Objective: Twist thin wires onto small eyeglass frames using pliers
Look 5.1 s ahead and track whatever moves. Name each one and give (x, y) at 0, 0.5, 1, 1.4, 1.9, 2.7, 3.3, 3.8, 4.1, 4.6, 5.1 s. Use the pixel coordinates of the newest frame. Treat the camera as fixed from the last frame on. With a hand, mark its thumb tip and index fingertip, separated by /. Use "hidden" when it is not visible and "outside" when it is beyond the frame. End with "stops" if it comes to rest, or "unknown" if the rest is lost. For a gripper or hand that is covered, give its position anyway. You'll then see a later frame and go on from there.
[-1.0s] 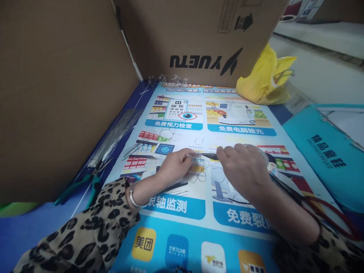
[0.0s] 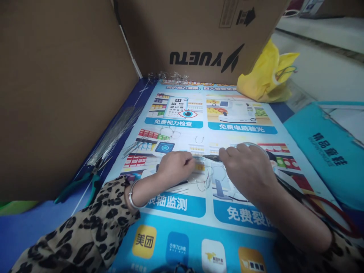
dark needle-nose pliers: (215, 158) (216, 162) (217, 163) (216, 163) (217, 163) (218, 162) (218, 153) (209, 146) (213, 147) (214, 148) (215, 149)
small wire eyeglass frame: (202, 173) (200, 172) (201, 173) (204, 175) (205, 175) (206, 174) (211, 166) (204, 159) (206, 161) stops
left hand: (191, 160)/(188, 169) (188, 157)/(185, 163) (190, 161)/(192, 158) (201, 164)/(202, 162) (201, 166)/(203, 168) (202, 164)/(202, 172) (202, 155)/(209, 150) (197, 150)/(203, 148) (199, 150)/(204, 152) (199, 150)/(206, 149) (204, 152)/(206, 157)
right hand: (229, 157)/(226, 157) (229, 162)/(227, 166) (231, 163)/(228, 168) (232, 163)/(230, 168) (235, 163)/(231, 169) (234, 162)/(232, 167) (236, 152)/(234, 157) (229, 147)/(227, 151) (234, 151)/(232, 154) (232, 149)/(230, 153) (228, 151)/(229, 154)

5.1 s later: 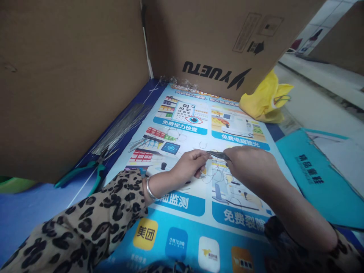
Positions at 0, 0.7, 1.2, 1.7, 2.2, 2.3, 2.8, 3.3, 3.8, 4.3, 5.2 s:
dark needle-nose pliers: (220, 155) (218, 163) (216, 166) (215, 166) (215, 167) (215, 167) (214, 168) (214, 168) (212, 172) (213, 170) (222, 163)
small wire eyeglass frame: (210, 166) (208, 171) (207, 174) (206, 174) (204, 175) (204, 175) (203, 175) (203, 176) (201, 179) (201, 177) (206, 170)
left hand: (211, 156)/(211, 161) (209, 162)/(209, 165) (206, 167)/(208, 169) (206, 167)/(209, 168) (204, 168)/(207, 169) (204, 168)/(206, 169) (204, 168)/(206, 170) (204, 168)/(204, 171) (203, 174)/(204, 177) (205, 171)/(204, 175) (209, 158)/(207, 161)
right hand: (232, 158)/(231, 162) (228, 163)/(224, 164) (224, 165)/(222, 165) (224, 165)/(222, 165) (224, 166)/(222, 168) (224, 166)/(222, 168) (224, 169)/(224, 171) (223, 168)/(223, 170) (221, 169)/(220, 173) (220, 170)/(221, 173) (216, 167)/(214, 170)

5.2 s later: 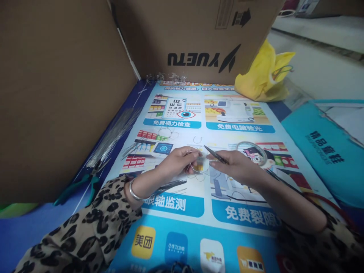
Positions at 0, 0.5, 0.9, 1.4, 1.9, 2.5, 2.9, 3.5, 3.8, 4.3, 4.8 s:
dark needle-nose pliers: (218, 156) (218, 154) (220, 153) (217, 157) (211, 163) (211, 162) (224, 148) (217, 154) (218, 153) (216, 156) (213, 159)
small wire eyeglass frame: (201, 167) (203, 169) (203, 168) (202, 172) (202, 175) (199, 173) (197, 171) (196, 167) stops
left hand: (201, 154)/(201, 157) (202, 153)/(203, 160) (201, 153)/(201, 163) (206, 157)/(203, 165) (205, 162)/(202, 168) (201, 164)/(200, 170) (201, 159)/(200, 167) (190, 153)/(188, 152) (165, 149)/(162, 150) (161, 149)/(163, 148) (182, 156)/(182, 155)
right hand: (211, 162)/(211, 166) (212, 162)/(213, 165) (213, 160)/(211, 161) (210, 164)/(211, 166) (211, 167)/(212, 171) (210, 166)/(209, 167) (217, 152)/(217, 149) (213, 157)/(213, 153) (214, 156)/(214, 153) (213, 159)/(211, 154) (205, 166)/(201, 166)

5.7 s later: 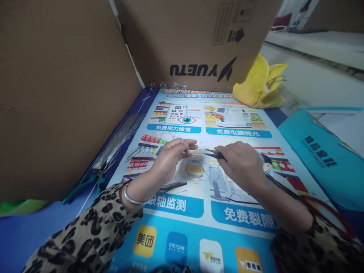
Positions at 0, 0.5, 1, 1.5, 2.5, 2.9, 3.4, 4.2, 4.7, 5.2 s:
dark needle-nose pliers: (217, 155) (210, 162) (210, 165) (210, 166) (210, 167) (211, 161) (204, 170) (203, 170) (204, 168) (207, 167)
short thin wire piece: (199, 149) (197, 160) (198, 163) (198, 164) (201, 164) (196, 159) (194, 167) (194, 167) hidden hidden
left hand: (189, 144)/(189, 153) (193, 153)/(190, 160) (195, 155)/(192, 161) (197, 155)/(193, 162) (201, 160)/(200, 165) (193, 151)/(192, 159) (197, 155)/(194, 164) (198, 157)/(195, 167) (194, 158)/(194, 160) (192, 159)/(193, 161)
right hand: (219, 155)/(216, 150) (217, 160)/(211, 154) (218, 161)/(210, 156) (218, 162)/(210, 157) (214, 169)/(210, 168) (216, 161)/(211, 155) (211, 166)/(206, 159) (212, 166)/(205, 159) (213, 165)/(207, 162) (208, 170)/(212, 172)

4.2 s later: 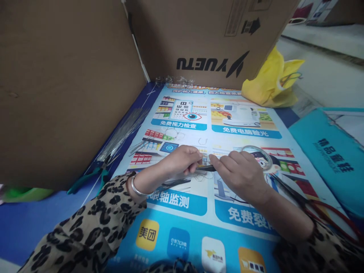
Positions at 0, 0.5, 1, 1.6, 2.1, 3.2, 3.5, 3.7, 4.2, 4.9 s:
dark needle-nose pliers: (209, 168) (209, 166) (212, 166) (217, 161) (218, 157) stops
short thin wire piece: (199, 165) hidden hidden hidden (198, 153) hidden hidden hidden hidden hidden
left hand: (204, 155)/(201, 165) (200, 155)/(200, 157) (197, 156)/(198, 158) (199, 156)/(200, 158) (195, 155)/(194, 154) (201, 155)/(195, 158) (200, 156)/(194, 158) (200, 155)/(195, 158) (199, 154)/(195, 156) (201, 155)/(198, 163)
right hand: (218, 164)/(211, 157) (219, 164)/(213, 160) (213, 169)/(217, 170) (219, 163)/(221, 164) (221, 159)/(220, 158) (220, 159)/(218, 154) (219, 159)/(217, 156) (219, 161)/(216, 156) (223, 158)/(218, 154) (218, 159)/(216, 155)

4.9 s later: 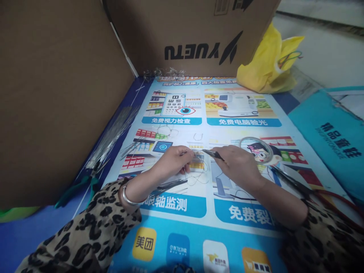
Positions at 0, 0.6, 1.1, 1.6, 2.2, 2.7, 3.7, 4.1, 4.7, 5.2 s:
dark needle-nose pliers: (214, 154) (213, 156) (219, 153) (209, 158) (208, 158) (208, 158) (209, 159) (209, 159) stops
right hand: (216, 155)/(213, 151) (215, 156)/(212, 153) (217, 155)/(213, 147) (213, 160)/(214, 152) (218, 155)/(217, 152) (221, 154)/(220, 156) (225, 155)/(222, 157) (224, 156)/(222, 159) (219, 159)/(220, 160) (218, 160)/(219, 159)

